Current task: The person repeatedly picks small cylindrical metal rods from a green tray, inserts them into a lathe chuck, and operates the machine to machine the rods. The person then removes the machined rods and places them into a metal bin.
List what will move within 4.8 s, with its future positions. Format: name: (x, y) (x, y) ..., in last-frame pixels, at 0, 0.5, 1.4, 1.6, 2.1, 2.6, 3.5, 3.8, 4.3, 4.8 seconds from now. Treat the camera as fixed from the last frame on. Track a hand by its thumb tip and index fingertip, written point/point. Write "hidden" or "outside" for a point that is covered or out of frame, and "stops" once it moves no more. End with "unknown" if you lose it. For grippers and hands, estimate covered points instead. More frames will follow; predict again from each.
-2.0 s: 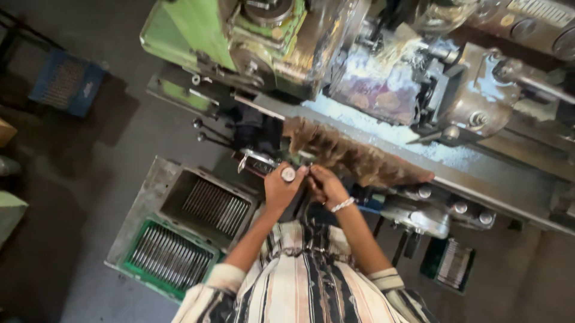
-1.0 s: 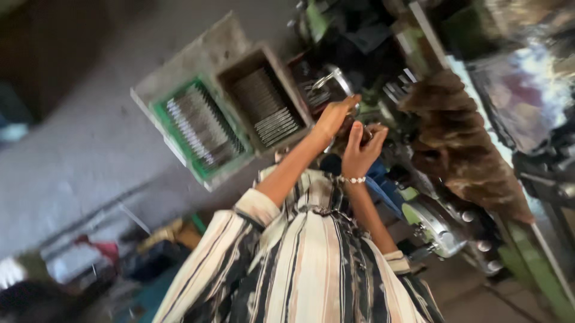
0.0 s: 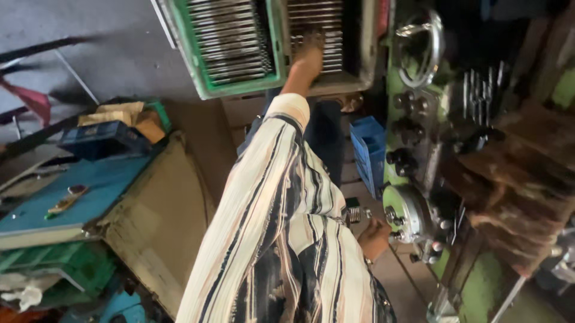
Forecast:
steel rod: hidden hidden (297, 82) (424, 142) (459, 164) (445, 168) (533, 216) (531, 209) outside outside
ring clamp with screw handle: (369, 216) (384, 202) (432, 157) (474, 151) (476, 176) (453, 194) outside outside outside outside
left hand: (316, 55)/(325, 27) (228, 83)/(220, 57) (313, 59)/(325, 51) (440, 126)/(458, 123) (487, 146)/(483, 160) (457, 229)/(483, 198) outside/(563, 220) outside/(557, 216) outside outside
right hand: (374, 221)/(377, 223) (373, 197)/(378, 200) (437, 166)/(442, 169) (478, 169)/(483, 175) (453, 187)/(475, 197) (455, 185)/(427, 195) outside (558, 266)/outside outside outside

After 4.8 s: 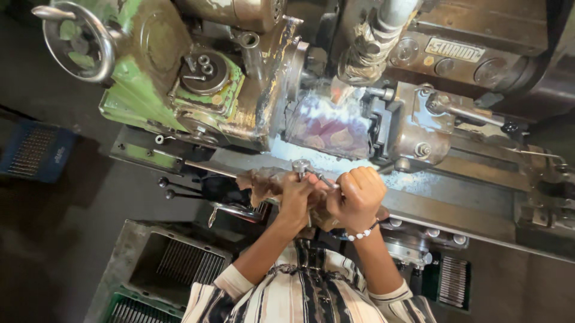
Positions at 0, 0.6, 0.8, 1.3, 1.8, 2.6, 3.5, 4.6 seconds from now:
steel rod: (303, 190) (319, 189) (322, 189) (323, 189) (352, 161) (349, 115) (338, 111) (337, 94)
ring clamp with screw handle: (314, 174) (328, 164) (332, 164) (342, 166) (369, 157) (341, 103) (313, 110) (313, 90)
ring clamp with screw handle: hidden hidden hidden (326, 83) (326, 83) (326, 83) (331, 87) (318, 96)
tailstock lever with black knob: (476, 116) (476, 116) (476, 116) (476, 116) (476, 116) (468, 128) (468, 122) (466, 118)
left hand: (314, 164)/(312, 177) (320, 155)/(319, 175) (324, 156)/(322, 181) (352, 173)/(337, 189) (379, 163)/(368, 170) (339, 94)/(342, 95) (325, 98)/(324, 98) (321, 93)/(321, 90)
right hand: (336, 183)/(338, 189) (365, 172)/(364, 166) (358, 170)/(361, 165) (361, 181)/(367, 178) (387, 163)/(394, 169) (481, 145)/(496, 143) (484, 140)/(498, 140) (479, 143)/(487, 143)

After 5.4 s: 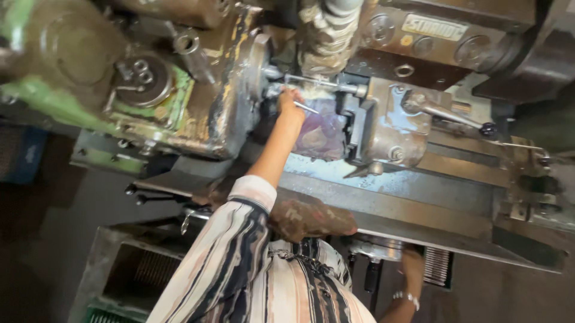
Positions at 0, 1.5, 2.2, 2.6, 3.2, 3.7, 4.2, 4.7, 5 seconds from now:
steel rod: (301, 106) (211, 304) (153, 318) (144, 293) (179, 272) hidden hidden hidden hidden
steel rod: hidden hidden hidden hidden hidden hidden outside (165, 305) (179, 275)
ring clamp with screw handle: (273, 92) (221, 297) (129, 302) (194, 299) (258, 317) (251, 309) (234, 314) (154, 314) (71, 316)
left hand: (286, 80)/(293, 82) (240, 255)/(226, 258) (173, 258)/(183, 271) (184, 282)/(180, 276) (214, 270)/(206, 256) outside/(161, 321) outside (165, 289)/(171, 286) (176, 266)/(190, 259)
right hand: (406, 246)/(406, 249) (246, 251)/(244, 263) (167, 281)/(171, 276) (255, 280)/(259, 279) (305, 312)/(310, 309) (295, 290)/(301, 290) (288, 291)/(292, 289) (231, 272)/(235, 269) (193, 258)/(197, 256)

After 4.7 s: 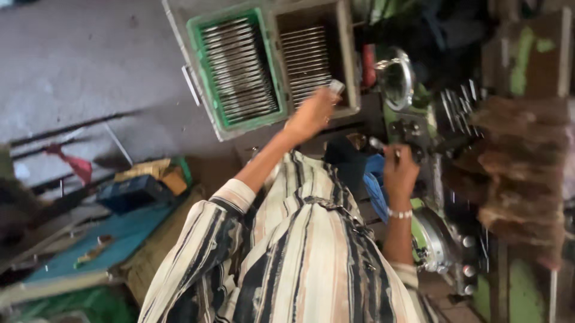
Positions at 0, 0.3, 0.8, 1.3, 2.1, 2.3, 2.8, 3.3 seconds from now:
steel rod: (314, 108) (404, 120) (437, 122) (411, 137) (471, 170) (499, 185) (574, 186) outside
ring clamp with screw handle: (379, 145) (441, 117) (457, 132) (424, 150) (526, 169) (553, 190) outside outside
left hand: (335, 97)/(333, 95) (425, 114)/(429, 117) (452, 112)/(460, 115) (431, 163)/(448, 142) (516, 164)/(500, 168) (544, 188)/(524, 189) outside/(565, 196) outside
right hand: (393, 148)/(397, 149) (449, 127)/(451, 129) (455, 145)/(463, 144) (444, 135)/(429, 151) (513, 189)/(544, 187) (537, 210)/(568, 214) outside outside

